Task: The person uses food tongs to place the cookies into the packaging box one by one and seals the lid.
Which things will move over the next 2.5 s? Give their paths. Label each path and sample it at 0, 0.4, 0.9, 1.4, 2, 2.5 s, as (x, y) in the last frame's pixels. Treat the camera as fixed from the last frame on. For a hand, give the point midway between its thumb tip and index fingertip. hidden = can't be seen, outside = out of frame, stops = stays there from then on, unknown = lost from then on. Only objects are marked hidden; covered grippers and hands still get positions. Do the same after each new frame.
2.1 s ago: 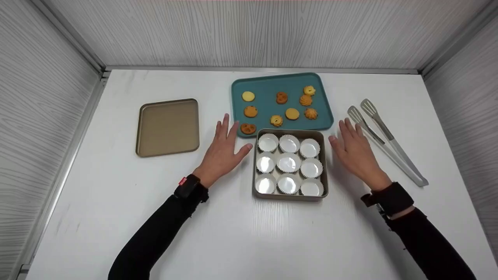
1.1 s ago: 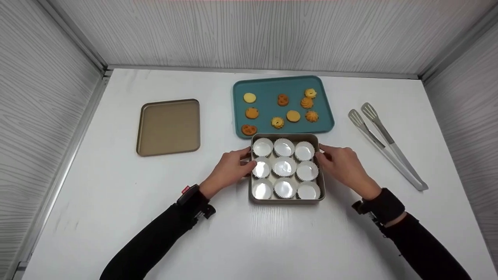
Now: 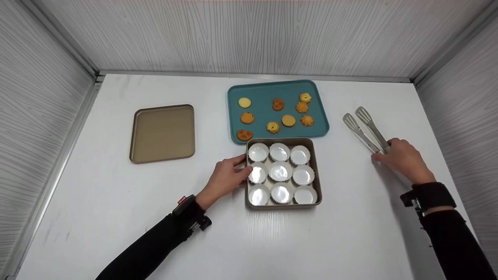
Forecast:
metal food tongs: (383, 150) (383, 142) (358, 140) (348, 142) stops
right hand: (375, 150) (376, 140) (353, 138) (339, 139) stops

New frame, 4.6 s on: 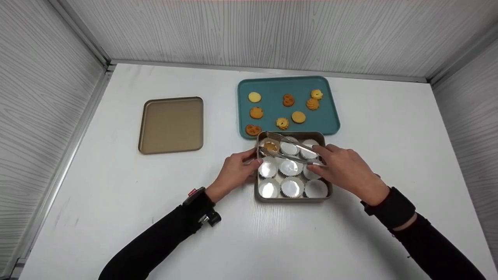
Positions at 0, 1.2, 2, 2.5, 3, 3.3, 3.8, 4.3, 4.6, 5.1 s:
metal food tongs: (313, 157) (342, 133) (341, 132) (346, 131) (349, 130) (353, 132) (358, 140) (348, 158) (341, 160) (338, 159)
plain round golden cookie: (298, 117) (298, 117) (301, 115) (307, 110) (307, 110) (308, 109) (307, 114) (294, 140) (290, 145) (289, 146)
right hand: (308, 156) (335, 134) (334, 131) (341, 132) (345, 133) (347, 134) (352, 144) (343, 163) (337, 164) (336, 165)

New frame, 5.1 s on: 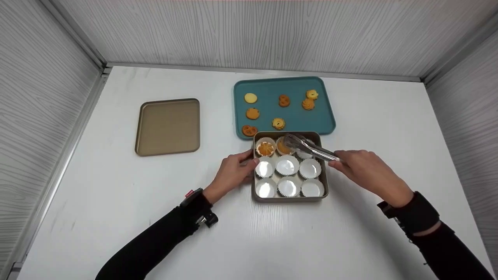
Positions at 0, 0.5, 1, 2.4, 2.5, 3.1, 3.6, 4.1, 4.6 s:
metal food tongs: (334, 158) (338, 154) (352, 138) (341, 126) (340, 126) (341, 127) (349, 133) (353, 146) (358, 161)
orange ridged swirl cookie: (308, 103) (308, 103) (308, 103) (308, 103) (308, 103) (310, 102) (317, 104) (316, 117) (315, 135)
right hand: (332, 164) (335, 158) (349, 142) (334, 126) (334, 127) (335, 129) (341, 134) (346, 147) (353, 162)

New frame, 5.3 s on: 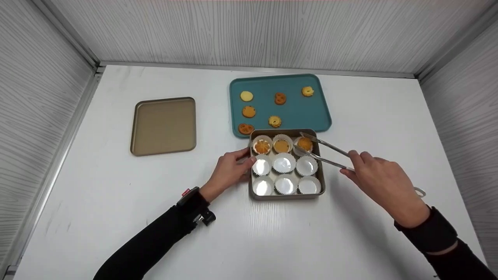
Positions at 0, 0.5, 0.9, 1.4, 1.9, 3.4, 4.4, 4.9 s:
metal food tongs: (349, 161) (346, 161) (346, 159) (350, 133) (346, 119) (338, 114) (344, 117) (346, 128)
right hand: (346, 161) (341, 158) (341, 156) (345, 132) (341, 119) (332, 115) (336, 116) (337, 128)

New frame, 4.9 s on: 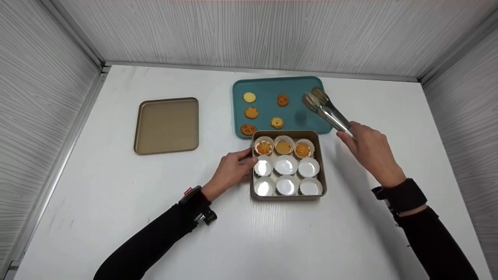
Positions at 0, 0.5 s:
metal food tongs: (348, 130) (347, 149)
yellow ring swirl cookie: (315, 98) (305, 118)
right hand: (339, 130) (338, 148)

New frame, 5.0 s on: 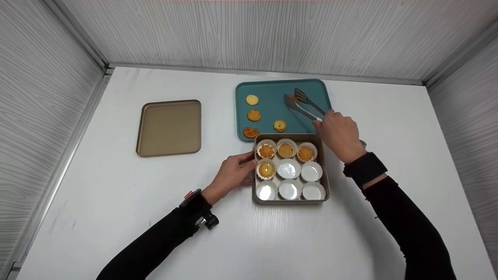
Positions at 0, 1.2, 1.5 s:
metal food tongs: (324, 121) (331, 125) (332, 127)
brown pretzel-shaped cookie: (292, 100) (302, 103) (302, 104)
right hand: (319, 122) (327, 128) (328, 129)

